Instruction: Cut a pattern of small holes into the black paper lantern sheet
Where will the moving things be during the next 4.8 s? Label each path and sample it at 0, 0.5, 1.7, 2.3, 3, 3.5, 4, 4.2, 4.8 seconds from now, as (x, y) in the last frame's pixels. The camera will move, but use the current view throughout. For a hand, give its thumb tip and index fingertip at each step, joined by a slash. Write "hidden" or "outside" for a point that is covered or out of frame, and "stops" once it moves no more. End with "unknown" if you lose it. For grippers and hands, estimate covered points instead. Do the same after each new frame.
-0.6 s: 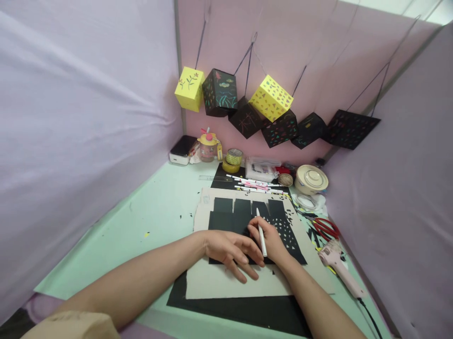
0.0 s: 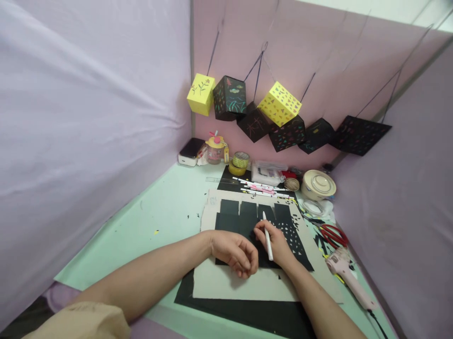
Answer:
white pen-shaped craft knife: (268, 237) (268, 238) (310, 226) (339, 220) (305, 216) (281, 222) stops
left hand: (249, 270)/(252, 271) (252, 243)/(253, 235) (253, 237)/(254, 220) (254, 242)/(249, 217) (255, 246)/(250, 219) (254, 247)/(254, 229) (253, 244)/(253, 232) (251, 240)/(250, 235) (250, 241)/(247, 241)
right hand: (255, 229)/(256, 232) (257, 230)/(257, 233) (302, 209)/(293, 207) (333, 206)/(326, 214) (289, 209)/(290, 213) (265, 220)/(267, 225) stops

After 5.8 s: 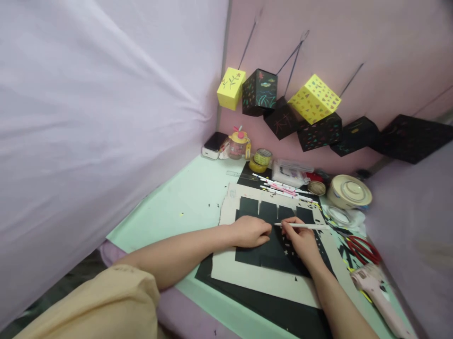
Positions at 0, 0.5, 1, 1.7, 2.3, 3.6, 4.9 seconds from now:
white pen-shaped craft knife: (302, 226) (299, 226) (300, 225) (369, 239) (367, 231) (307, 223) (302, 226)
left hand: (269, 241)/(268, 239) (186, 229)/(185, 231) (236, 205)/(240, 207) (287, 257)/(289, 247) (270, 247)/(276, 232) (269, 251)/(272, 233) (272, 250)/(273, 234)
right hand: (282, 221)/(283, 226) (282, 222)/(282, 226) (282, 221)/(282, 226) (345, 215)/(348, 217) (345, 214)/(345, 221) (288, 218)/(291, 222) (282, 220)/(285, 227)

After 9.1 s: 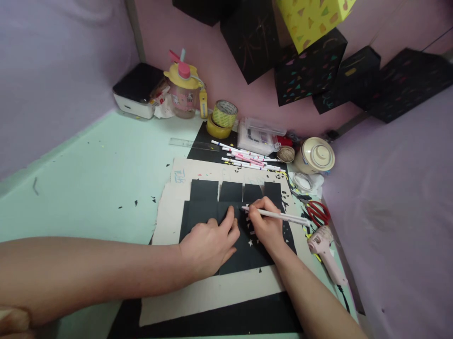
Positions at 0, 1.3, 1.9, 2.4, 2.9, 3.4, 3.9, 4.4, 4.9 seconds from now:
white pen-shaped craft knife: (275, 215) (266, 200) (263, 203) (261, 205) (261, 204) (263, 204) (264, 205) (260, 207) (264, 205)
left hand: (233, 248)/(235, 223) (233, 251)/(239, 233) stops
right hand: (251, 205)/(256, 216) (243, 198)/(243, 200) (243, 200)/(242, 206) (242, 204)/(242, 211) (242, 201)/(241, 208) (244, 205)/(246, 211) (244, 202)/(245, 210) (241, 205)/(240, 211) (244, 202)/(244, 210)

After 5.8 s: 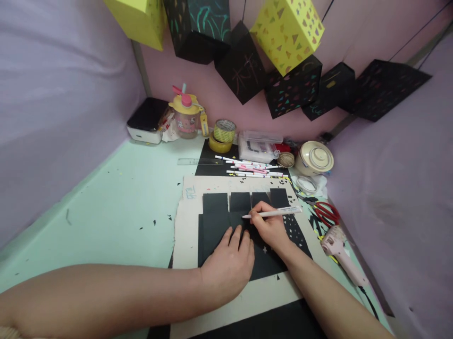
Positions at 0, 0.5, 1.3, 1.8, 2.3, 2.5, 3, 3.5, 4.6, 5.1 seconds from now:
white pen-shaped craft knife: (272, 213) (272, 213) (278, 210) (276, 212) (284, 209) (285, 206) (285, 210) (326, 212) (339, 226) (342, 230)
left hand: (252, 261)/(253, 240) (252, 261)/(253, 240) (212, 196)/(213, 184) (158, 111)/(147, 105) (179, 110)/(172, 100) (168, 130)/(155, 111) (245, 272)/(243, 243) (243, 268)/(240, 242) stops
right hand: (251, 212)/(253, 219) (252, 213)/(255, 220) (258, 204)/(259, 215) (256, 207)/(257, 217) (262, 203)/(261, 211) (266, 199)/(264, 206) (264, 203)/(262, 211) (294, 198)/(291, 195) (307, 203)/(310, 208) (309, 204)/(312, 209)

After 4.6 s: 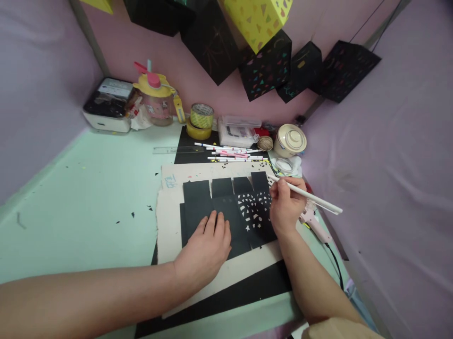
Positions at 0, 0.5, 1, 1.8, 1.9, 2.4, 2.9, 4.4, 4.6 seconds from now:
white pen-shaped craft knife: (306, 195) (308, 198) (317, 200) (268, 206) (260, 206) (253, 205) (250, 206) stops
left hand: (228, 245)/(229, 224) (227, 245)/(228, 223) (228, 246)/(228, 223) (233, 256)/(232, 232) stops
right hand: (281, 179)/(283, 183) (282, 180)/(285, 184) (298, 182)/(303, 182) (244, 199)/(245, 197) (236, 203)/(236, 204) (234, 204)/(235, 209) (231, 204)/(232, 210) stops

